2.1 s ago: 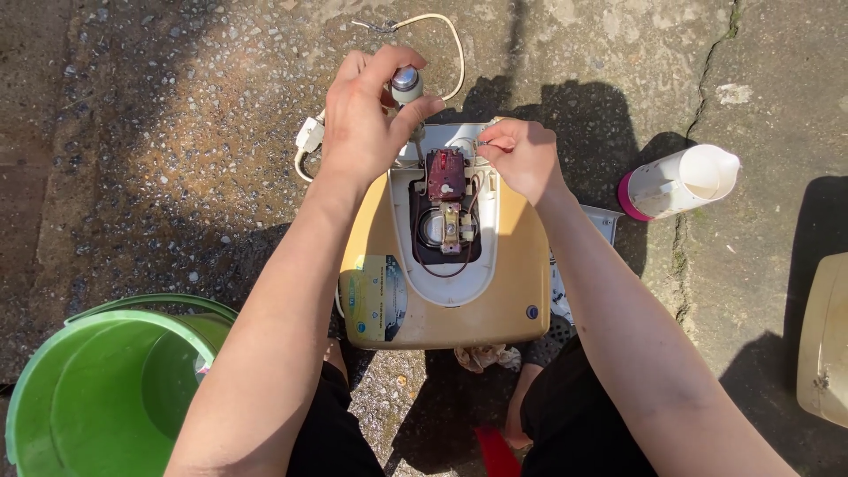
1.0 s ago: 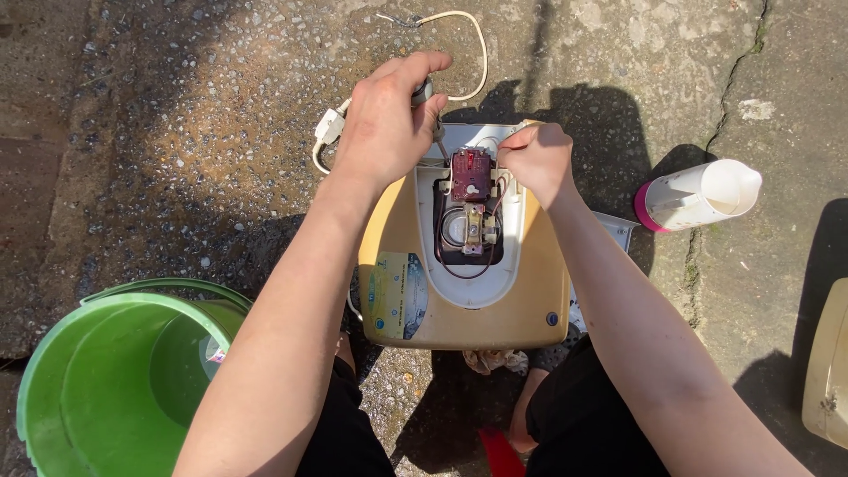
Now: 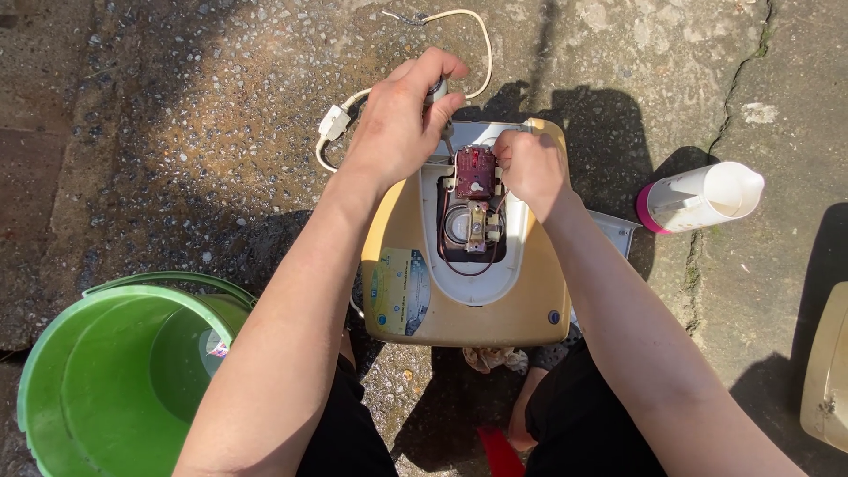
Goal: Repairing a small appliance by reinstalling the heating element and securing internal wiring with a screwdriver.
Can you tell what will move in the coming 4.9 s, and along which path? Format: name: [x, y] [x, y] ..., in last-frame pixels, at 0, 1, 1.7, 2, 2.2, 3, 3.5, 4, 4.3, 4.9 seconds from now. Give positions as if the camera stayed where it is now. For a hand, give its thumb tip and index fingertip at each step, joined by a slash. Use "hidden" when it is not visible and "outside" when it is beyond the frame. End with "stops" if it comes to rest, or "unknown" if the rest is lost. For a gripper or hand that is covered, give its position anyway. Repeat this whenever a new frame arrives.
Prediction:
screwdriver with pale handle and chrome cap: [441, 109] [484, 109] [496, 116] [483, 109] [475, 103] [463, 95] [471, 97] [474, 99] [483, 90] [482, 94]
left hand: [456, 96]/[462, 77] [482, 117]/[501, 66] [530, 114]/[500, 69] [523, 105]/[504, 89] [492, 100]/[504, 47] [464, 83]/[485, 51] [462, 83]/[499, 42] [455, 90]/[500, 42] [534, 90]/[465, 89] [471, 88]/[493, 50]
right hand: [520, 165]/[498, 160] [482, 151]/[487, 131] [480, 128]/[483, 107] [483, 133]/[482, 116] [476, 133]/[474, 130] [460, 126]/[458, 101] [470, 126]/[473, 108] [474, 126]/[471, 99] [478, 127]/[483, 90] [466, 138]/[467, 110]

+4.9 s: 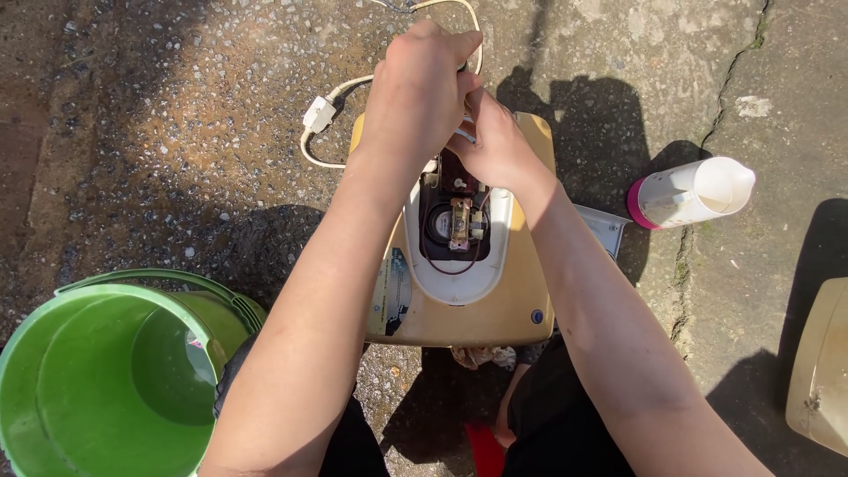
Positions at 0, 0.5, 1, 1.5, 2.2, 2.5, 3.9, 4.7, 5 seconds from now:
screwdriver with pale handle and chrome cap: [465, 87] [464, 92] [445, 88] [442, 84] [460, 99] [464, 106] [457, 90] [451, 99] [442, 109]
left hand: [451, 81]/[474, 41] [472, 82]/[490, 58] [464, 82]/[473, 31] [469, 72]/[458, 23] [441, 90]/[484, 53] [506, 92]/[510, 94] [458, 74]/[482, 49] [476, 93]/[482, 59] [472, 115]/[467, 65]
right hand: [450, 133]/[451, 104] [448, 135]/[458, 108] [427, 185]/[435, 152] [421, 208]/[425, 152] [452, 131]/[456, 102] [463, 119]/[471, 114] [450, 128]/[461, 107] [443, 136]/[454, 101] [450, 136]/[454, 104]

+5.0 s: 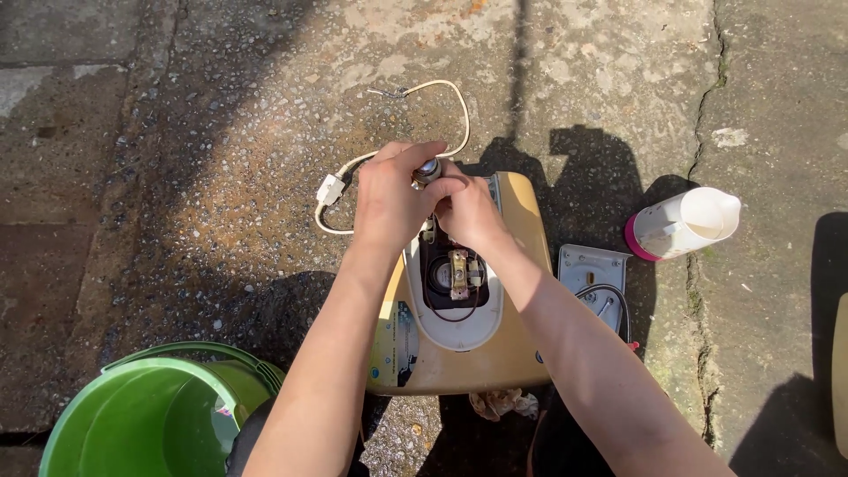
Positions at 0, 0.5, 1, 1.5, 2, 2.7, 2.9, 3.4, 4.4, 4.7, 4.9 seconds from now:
screwdriver with pale handle and chrome cap: [428, 179] [440, 182] [461, 150] [510, 181] [488, 171] [492, 166] [492, 166] [493, 164] [493, 174] [482, 176] [491, 173]
left hand: [452, 182]/[442, 144] [445, 184]/[462, 143] [483, 157]/[462, 128] [520, 194]/[530, 146] [502, 181]/[508, 142] [490, 183]/[508, 135] [484, 184]/[506, 135] [503, 180]/[507, 138] [499, 188]/[506, 149] [489, 186]/[494, 152] [495, 186]/[502, 151]
right hand: [439, 199]/[439, 173] [444, 203]/[446, 193] [472, 168]/[475, 193] [505, 211]/[502, 215] [487, 201]/[481, 183] [499, 201]/[497, 198] [499, 202]/[497, 196] [490, 200]/[489, 194] [484, 220]/[479, 223] stops

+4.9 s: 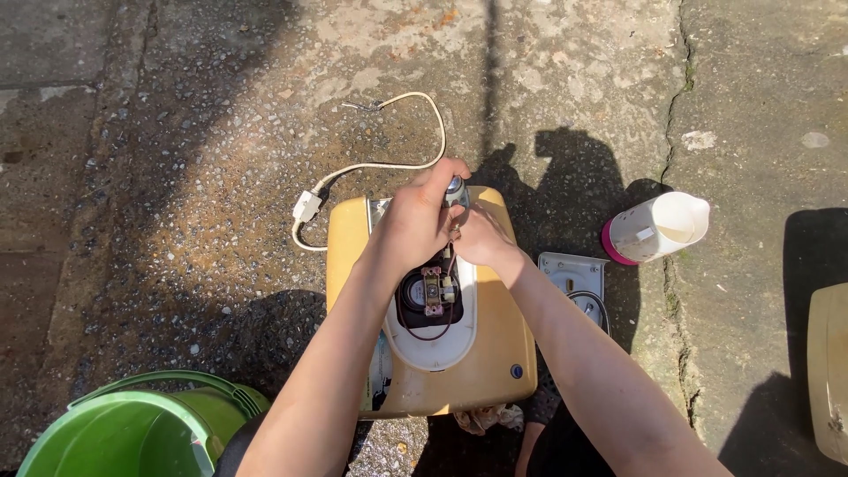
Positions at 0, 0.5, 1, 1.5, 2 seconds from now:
screwdriver with pale handle and chrome cap: [454, 197] [453, 184] [470, 187] [461, 202] [454, 209]
left hand: [459, 209]/[464, 176] [457, 193]/[457, 160] [468, 203]/[475, 171] [389, 127]/[360, 90] [110, 205]/[179, 116]
right hand: [455, 239]/[450, 246] [457, 240]/[454, 246] [457, 235]/[452, 237] [446, 221]/[442, 220] [454, 222]/[440, 225]

